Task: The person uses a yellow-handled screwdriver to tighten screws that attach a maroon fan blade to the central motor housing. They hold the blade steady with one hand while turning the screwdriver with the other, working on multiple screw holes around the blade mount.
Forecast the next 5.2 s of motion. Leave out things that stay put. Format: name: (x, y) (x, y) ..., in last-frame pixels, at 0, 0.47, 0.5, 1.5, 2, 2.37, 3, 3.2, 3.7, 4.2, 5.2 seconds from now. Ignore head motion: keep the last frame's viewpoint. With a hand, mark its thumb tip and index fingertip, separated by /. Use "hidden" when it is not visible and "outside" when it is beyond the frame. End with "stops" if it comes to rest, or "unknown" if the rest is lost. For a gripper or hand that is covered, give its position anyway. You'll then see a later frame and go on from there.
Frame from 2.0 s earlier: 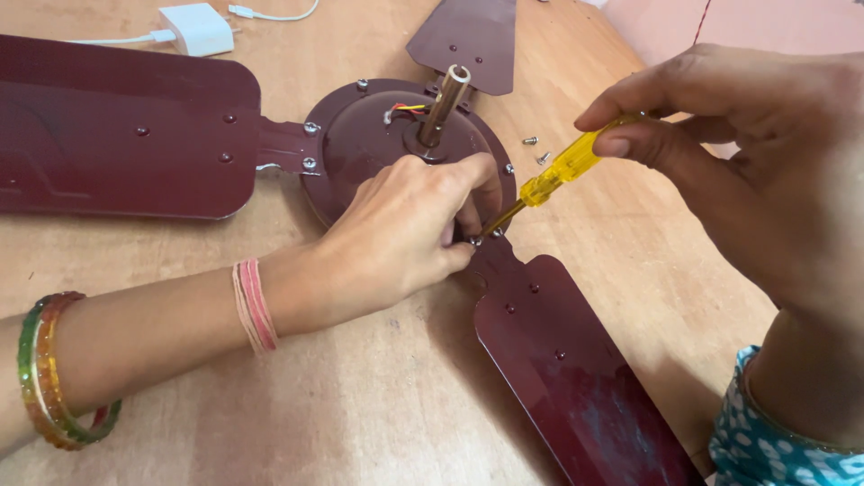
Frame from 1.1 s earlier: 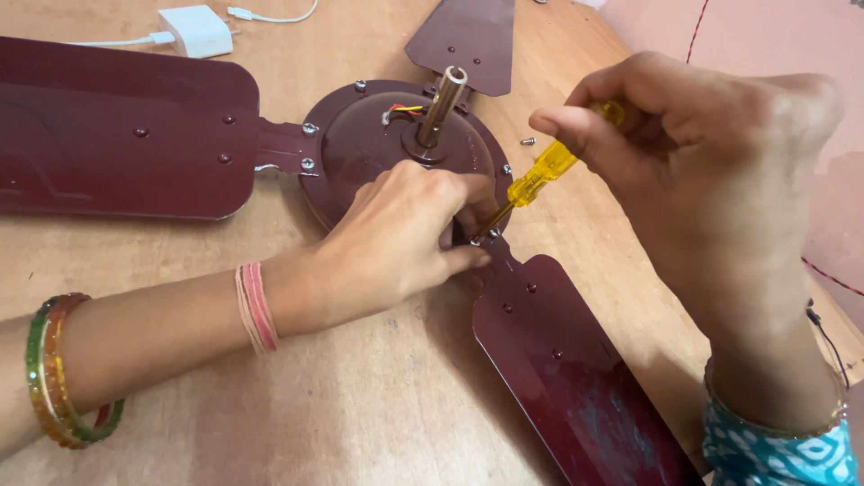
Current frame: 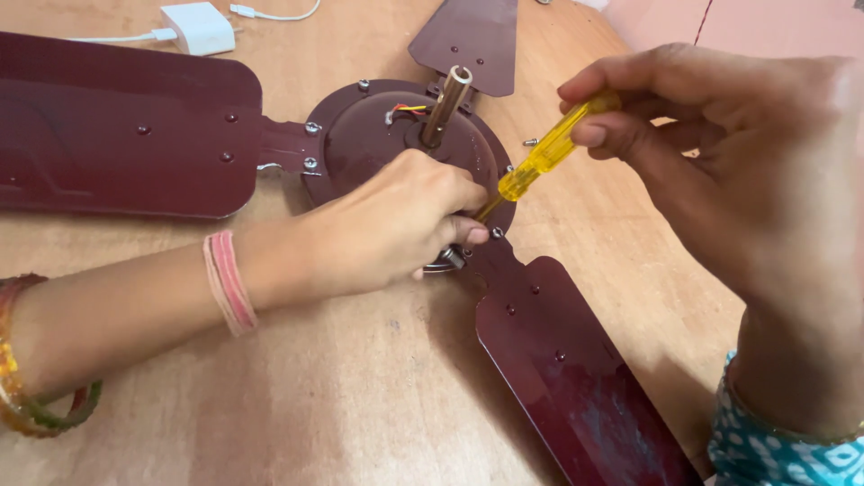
yellow-handled screwdriver: (532, 167) (595, 145) (597, 141) (572, 156) (578, 155) (599, 139) (589, 152) (588, 169) (584, 176) (551, 165) (534, 166)
silver screw: (452, 258) (446, 403) (446, 400) hidden hidden (454, 213) (464, 228) (467, 232) (474, 242) stops
left hand: (477, 238)/(451, 238) (449, 374)/(423, 352) (449, 404)/(436, 378) (424, 393)/(410, 388) (422, 382)/(431, 369) (442, 221)/(462, 207) (458, 247)/(472, 243) (456, 246)/(487, 240) (463, 250)/(477, 231) (463, 249)/(469, 230) (491, 223)/(492, 212)
right hand: (585, 115)/(575, 81) (659, 88)/(659, 68) (667, 80)/(666, 63) (622, 106)/(624, 75) (627, 106)/(626, 75) (661, 87)/(662, 55) (649, 115)/(657, 74) (651, 131)/(655, 98) (663, 127)/(664, 99) (605, 126)/(595, 92) (573, 108)/(585, 62)

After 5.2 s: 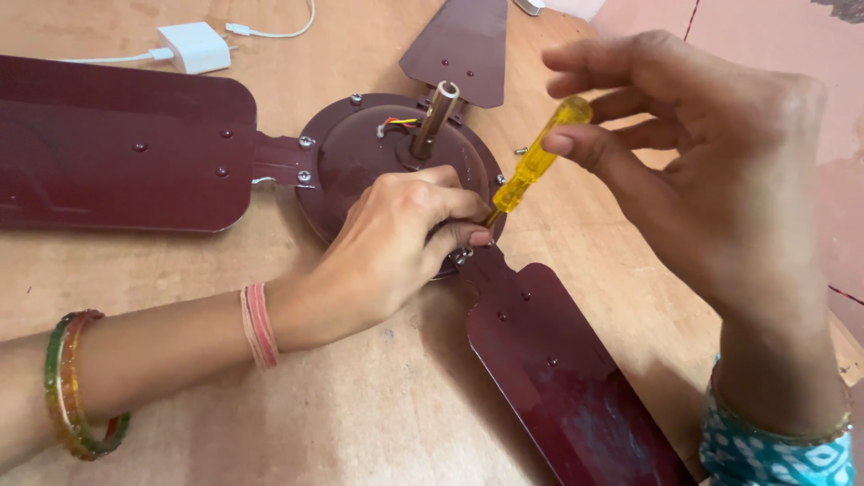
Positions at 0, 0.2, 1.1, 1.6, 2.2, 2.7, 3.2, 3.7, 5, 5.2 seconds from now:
yellow-handled screwdriver: (521, 181) (528, 186) (521, 191) (523, 182) (517, 182) (535, 196) (535, 188) (533, 195) (635, 135) (624, 130)
left hand: (483, 235)/(483, 224) (479, 235)/(484, 227) (488, 238)/(481, 230) (466, 247)/(475, 235) (489, 235)/(487, 220) (479, 233)/(497, 226) (497, 246)/(496, 233) (487, 239)/(499, 225) (467, 269)/(456, 258) (455, 264)/(455, 255)
right hand: (557, 126)/(568, 83) (555, 138)/(558, 110) (542, 151)/(554, 116) (540, 128)/(552, 91) (520, 137)/(548, 92) (557, 187)/(537, 154) (561, 154)/(570, 134) (538, 152)/(585, 138) (687, 86)/(721, 74) (676, 91)/(712, 71)

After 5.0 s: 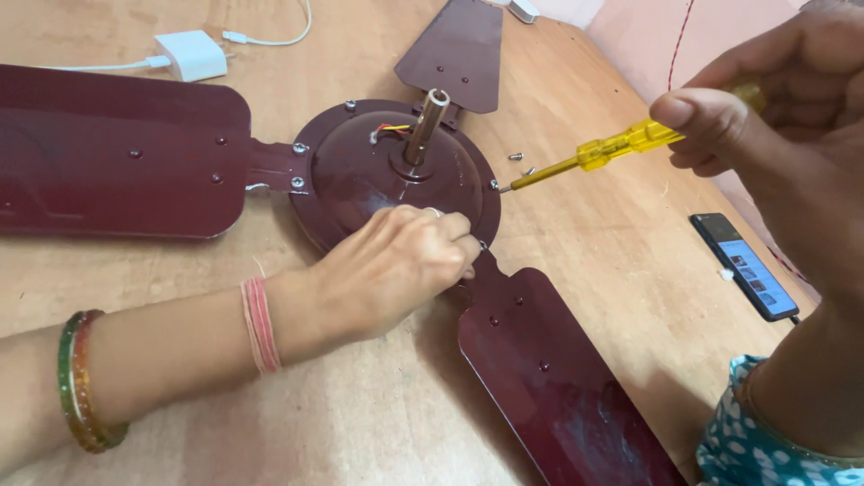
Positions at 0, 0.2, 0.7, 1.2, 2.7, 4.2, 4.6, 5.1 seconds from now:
yellow-handled screwdriver: (624, 143) (613, 138) (539, 132) (428, 149) (417, 180) (536, 210) (531, 201) (519, 192)
left hand: (462, 276)/(451, 265) (451, 271)/(451, 262) (496, 228)/(478, 186) (411, 88)/(462, 157) (408, 109)/(437, 192) (464, 177)/(474, 204) (485, 209)/(492, 227) (489, 243)/(492, 233)
right hand: (672, 95)/(705, 82) (661, 99)/(696, 79) (587, 117)/(594, 92) (468, 227)/(481, 183) (483, 280)/(471, 265) (526, 152)/(551, 169) (509, 149)/(552, 156) (518, 146)/(562, 120)

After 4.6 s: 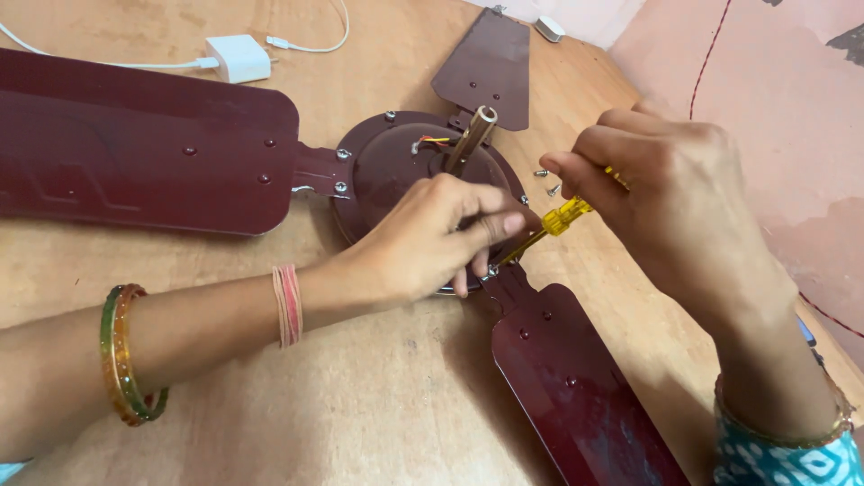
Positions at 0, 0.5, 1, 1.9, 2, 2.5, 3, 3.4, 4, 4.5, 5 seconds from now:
yellow-handled screwdriver: (567, 215) (557, 206) (569, 207) (576, 231) (573, 228) (570, 227) (562, 212) (552, 203) (564, 215) (560, 217) (550, 201)
left hand: (519, 220)/(522, 237) (519, 253)/(522, 243) (531, 256)/(522, 234) (527, 263)/(533, 240) (527, 262)/(530, 238) (530, 263)/(528, 242) (519, 245)/(533, 233) (517, 244)/(515, 238) (518, 247)/(533, 237) (527, 256)/(514, 238) (519, 237)/(521, 236)
right hand: (549, 163)/(591, 172) (561, 161)/(605, 139) (601, 190)/(599, 167) (614, 225)/(614, 187) (607, 227)/(608, 189) (597, 216)/(606, 179) (616, 176)/(593, 148) (604, 156)/(589, 131) (612, 179)/(608, 151) (583, 179)/(600, 154) (591, 162)/(588, 122)

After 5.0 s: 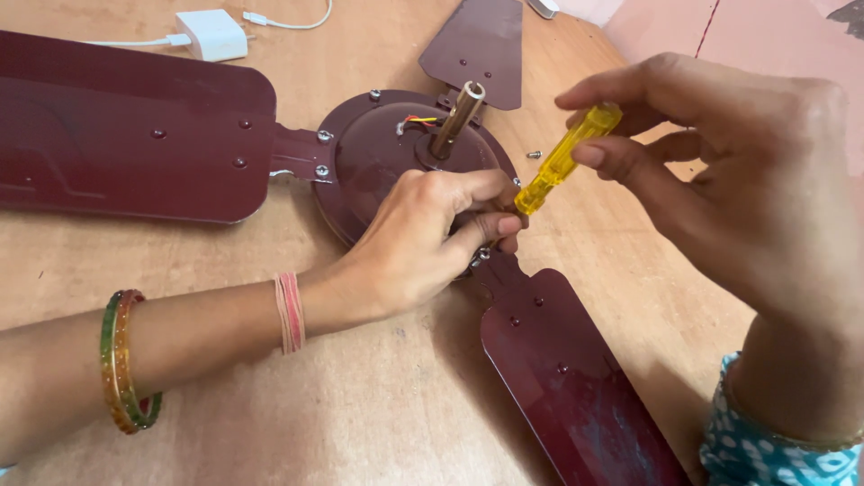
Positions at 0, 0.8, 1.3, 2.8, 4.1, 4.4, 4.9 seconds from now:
yellow-handled screwdriver: (543, 184) (551, 193) (549, 189) (561, 203) (555, 214) (558, 194) (577, 191)
left hand: (512, 222)/(514, 221) (522, 239)/(511, 222) (510, 226)/(524, 223) (519, 249)/(519, 224) (535, 238)/(543, 218) (528, 223)/(537, 226) (521, 252)/(507, 220)
right hand: (586, 141)/(583, 98) (587, 149)/(599, 113) (598, 154)/(598, 110) (585, 170)/(604, 138) (578, 205)/(574, 183) (555, 144)/(554, 115) (628, 162)/(609, 139)

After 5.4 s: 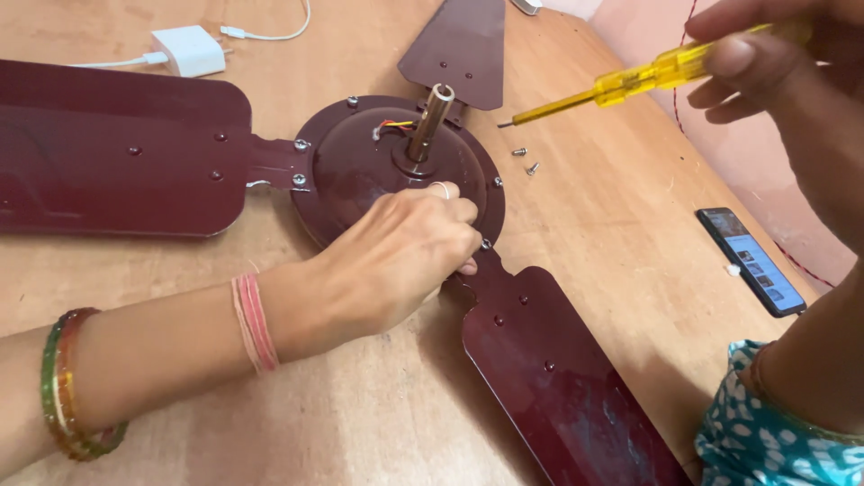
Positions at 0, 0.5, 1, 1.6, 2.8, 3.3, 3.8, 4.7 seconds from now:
yellow-handled screwdriver: (643, 80) (565, 187) (549, 198) (541, 210) (536, 192) (532, 172) (533, 186) (536, 233)
left hand: (449, 266)/(444, 266) (438, 276)/(467, 239) (441, 279)/(475, 241) (444, 283)/(466, 248) (591, 243)/(598, 224) (587, 200)/(516, 221) (551, 231)/(529, 173) (483, 261)/(551, 260)
right hand: (725, 38)/(712, 34) (618, 168)/(602, 149) (593, 179)/(572, 159) (565, 216)/(541, 188) (522, 153)/(564, 125) (559, 131)/(568, 118) (550, 114)/(638, 152) (532, 266)/(575, 233)

